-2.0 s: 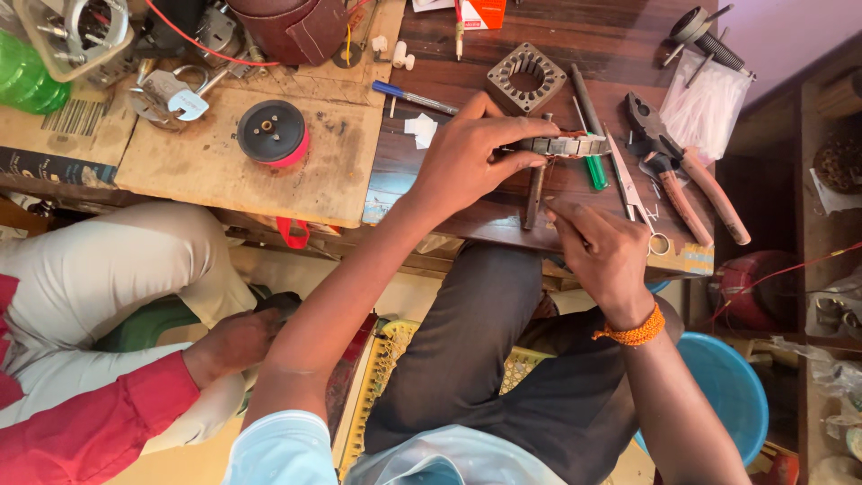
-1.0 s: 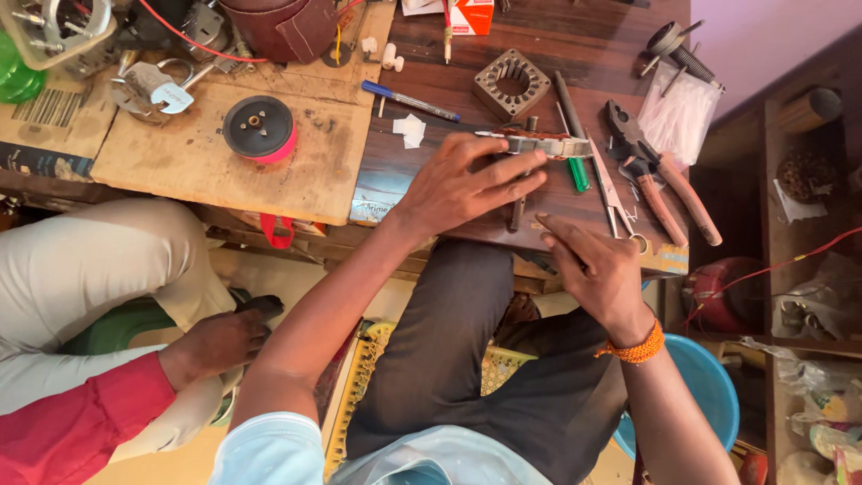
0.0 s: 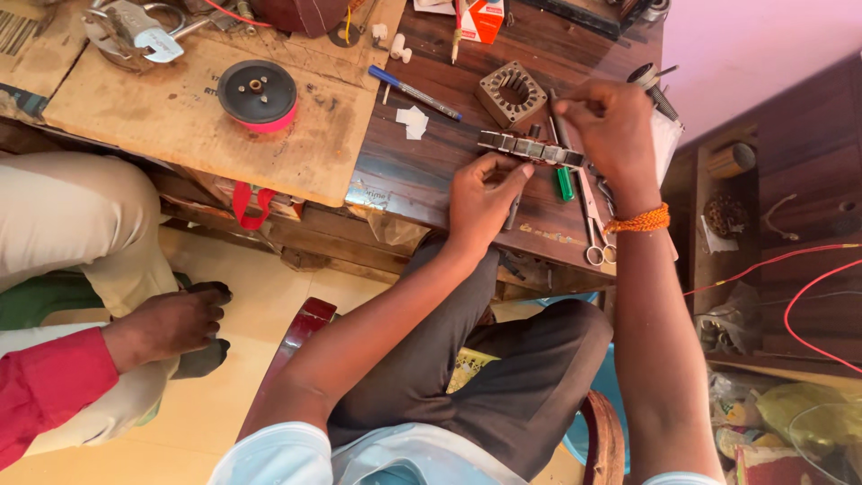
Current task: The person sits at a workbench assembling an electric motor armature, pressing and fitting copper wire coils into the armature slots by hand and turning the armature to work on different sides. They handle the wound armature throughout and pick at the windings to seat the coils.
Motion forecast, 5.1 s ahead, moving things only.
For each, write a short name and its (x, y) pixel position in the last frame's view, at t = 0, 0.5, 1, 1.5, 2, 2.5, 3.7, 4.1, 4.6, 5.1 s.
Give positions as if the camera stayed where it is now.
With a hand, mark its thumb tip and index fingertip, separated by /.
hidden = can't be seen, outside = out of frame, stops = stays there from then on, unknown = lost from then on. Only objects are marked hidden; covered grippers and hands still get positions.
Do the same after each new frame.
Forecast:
left hand: (530, 168)/(527, 173) (533, 171)/(566, 112) (523, 185)/(538, 178) (518, 182)/(508, 183) (541, 185)/(546, 160) (536, 171)/(557, 111) (525, 186)/(520, 178) (520, 166)/(518, 176) (544, 187)/(556, 171) (529, 170)/(555, 111)
right hand: (561, 106)/(568, 105) (607, 157)/(608, 153) (530, 206)/(535, 197) (548, 133)/(555, 130) (576, 131)/(576, 129) (554, 183)/(563, 176) (573, 180)/(581, 171) (546, 119)/(549, 116) (593, 137)/(593, 134) (559, 194)/(562, 186)

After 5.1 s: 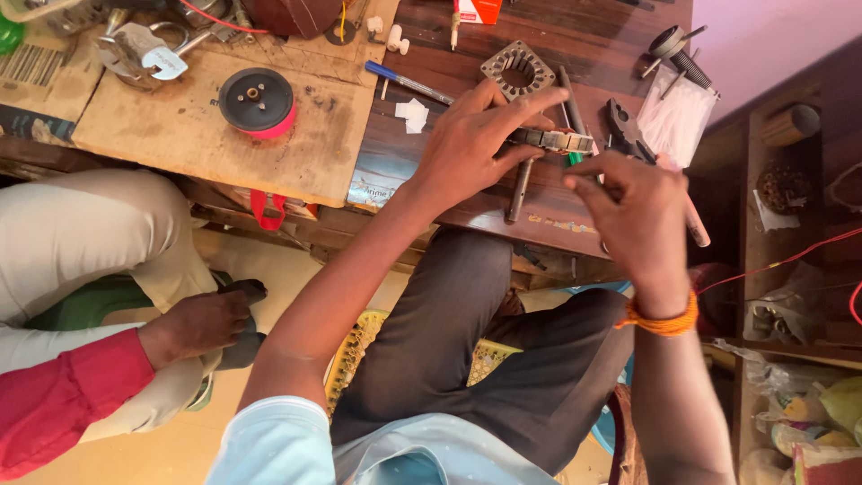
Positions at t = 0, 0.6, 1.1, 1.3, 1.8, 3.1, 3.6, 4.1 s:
left hand: (537, 156)/(557, 92) (535, 175)/(532, 166) (527, 154)/(524, 160) (536, 156)/(530, 157) (541, 156)/(571, 85) (530, 165)/(514, 168) (533, 150)/(520, 164) (548, 157)/(576, 100)
right hand: (571, 180)/(573, 172) (571, 184)/(575, 174) (546, 109)/(549, 101) (569, 103)/(573, 101) (595, 141)/(600, 139) (575, 190)/(581, 180) (554, 100)/(559, 96) (605, 116)/(607, 116)

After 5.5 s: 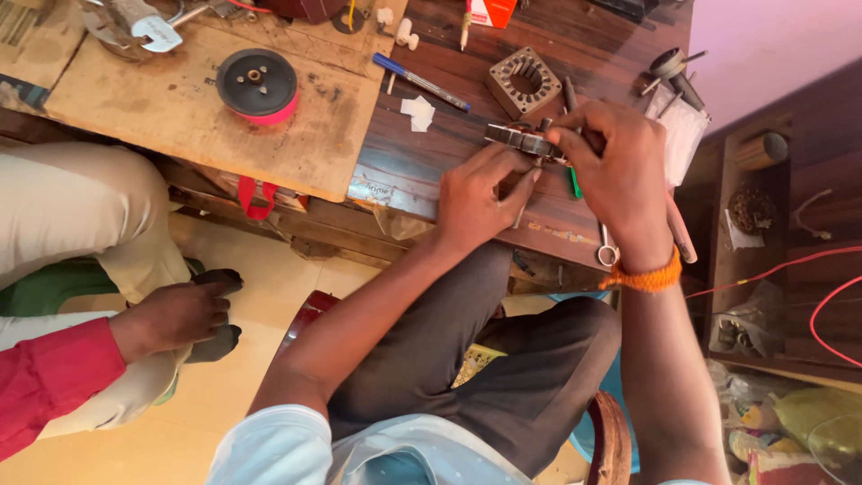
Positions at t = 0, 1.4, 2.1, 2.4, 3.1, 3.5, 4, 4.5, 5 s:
motor armature with copper coils and shaft: (536, 144) (537, 158) (545, 160) stops
left hand: (533, 173)/(523, 170) (539, 178)/(549, 133) (538, 179)/(553, 144) (532, 174)/(553, 143) (545, 178)/(558, 140) (541, 180)/(553, 140) stops
right hand: (555, 134)/(564, 127) (576, 183)/(573, 171) (542, 204)/(544, 187) (543, 212)/(545, 192) (566, 210)/(563, 201) (556, 220)/(554, 213) (558, 220)/(556, 214) (541, 220)/(540, 206) (542, 220)/(542, 206)

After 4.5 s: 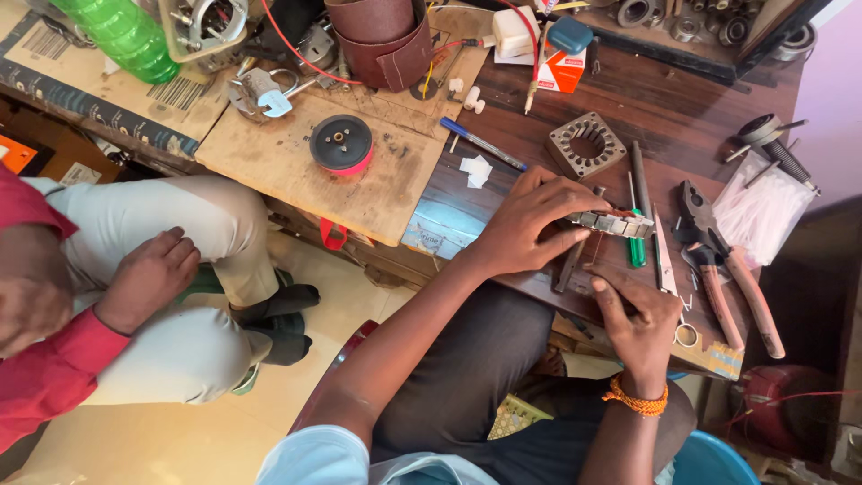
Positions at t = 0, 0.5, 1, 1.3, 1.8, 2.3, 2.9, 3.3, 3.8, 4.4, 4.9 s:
left hand: (585, 237)/(606, 203) (587, 244)/(604, 203) (586, 246)/(603, 202) (597, 232)/(612, 195) (594, 234)/(608, 196) (582, 238)/(596, 188) (585, 253)/(601, 240) (580, 241)/(591, 238) stops
right hand: (599, 282)/(599, 267) (601, 282)/(602, 268) (605, 276)/(607, 268) (607, 280)/(608, 267) (606, 284)/(606, 272) (578, 281)/(583, 269) (593, 284)/(595, 273) (598, 284)/(598, 277) (606, 281)/(604, 275) (612, 282)/(615, 277) (667, 303)/(668, 296)

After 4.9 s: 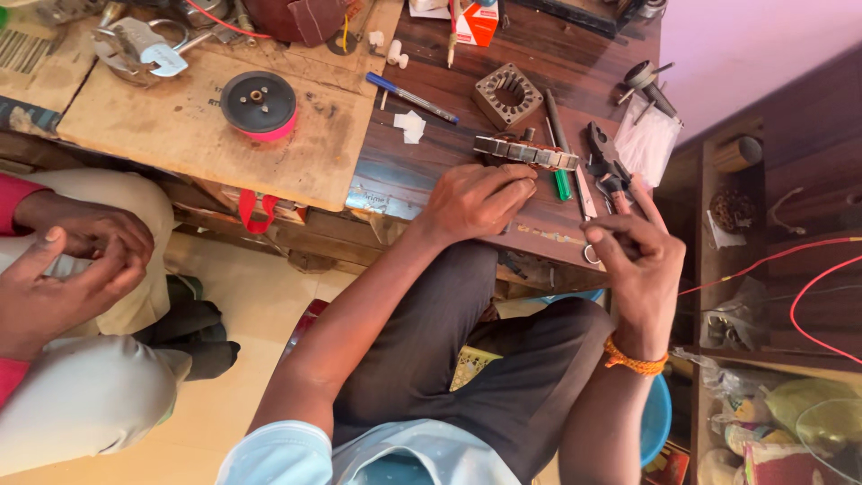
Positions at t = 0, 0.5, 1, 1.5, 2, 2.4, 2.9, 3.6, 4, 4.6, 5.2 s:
motor armature with copper coils and shaft: (525, 154) (525, 151) (524, 153) (525, 153) (528, 158) (527, 158) (532, 161) (523, 156) (519, 158) (529, 161) (519, 170)
left hand: (524, 190)/(524, 186) (518, 175)/(514, 177) (520, 166)/(515, 174) (539, 177)/(532, 164) (529, 174)/(537, 119) (525, 175)/(531, 144) (521, 187)/(539, 160) (513, 194)/(516, 187) (508, 177)/(503, 179) (518, 180)/(541, 119) (494, 190)/(500, 163)
right hand: (591, 229)/(591, 224) (559, 128)/(564, 121) (534, 108)/(535, 103) (561, 117)/(568, 120) (600, 159)/(598, 155) (528, 217)/(532, 208) (500, 225)/(505, 221) (555, 205)/(560, 193) (533, 129)/(537, 124) (580, 145)/(582, 144) (510, 227)/(505, 203)

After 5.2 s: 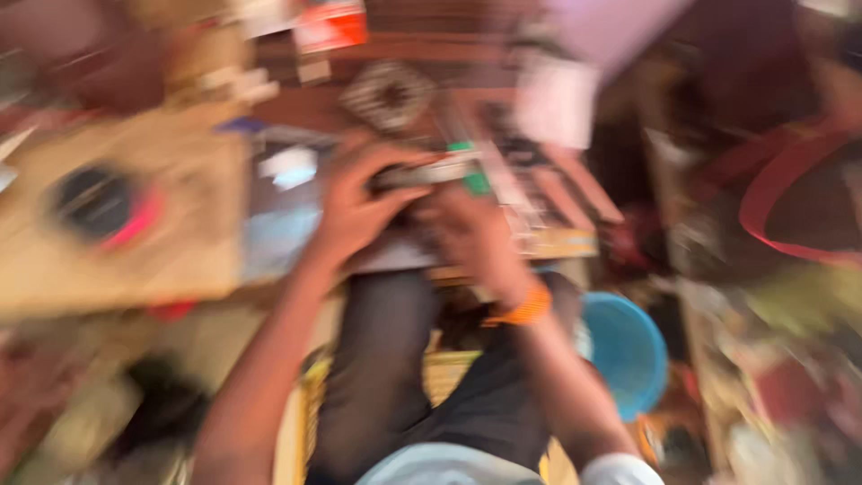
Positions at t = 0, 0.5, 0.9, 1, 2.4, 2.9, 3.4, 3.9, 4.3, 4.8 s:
motor armature with copper coils and shaft: (428, 172) (364, 177) (430, 178) (434, 176) (436, 167) (434, 158) (444, 154) stops
left hand: (410, 199)/(404, 172) (341, 194)/(332, 176) (410, 212)/(400, 180) (414, 213)/(405, 177) (421, 182)/(419, 128) (422, 175)/(411, 114) (432, 171)/(431, 125) stops
right hand: (441, 232)/(427, 210) (396, 241)/(393, 228) (462, 234)/(444, 221) (468, 227)/(450, 215) (457, 219)/(452, 208) (452, 213)/(453, 204) (460, 210)/(467, 203) stops

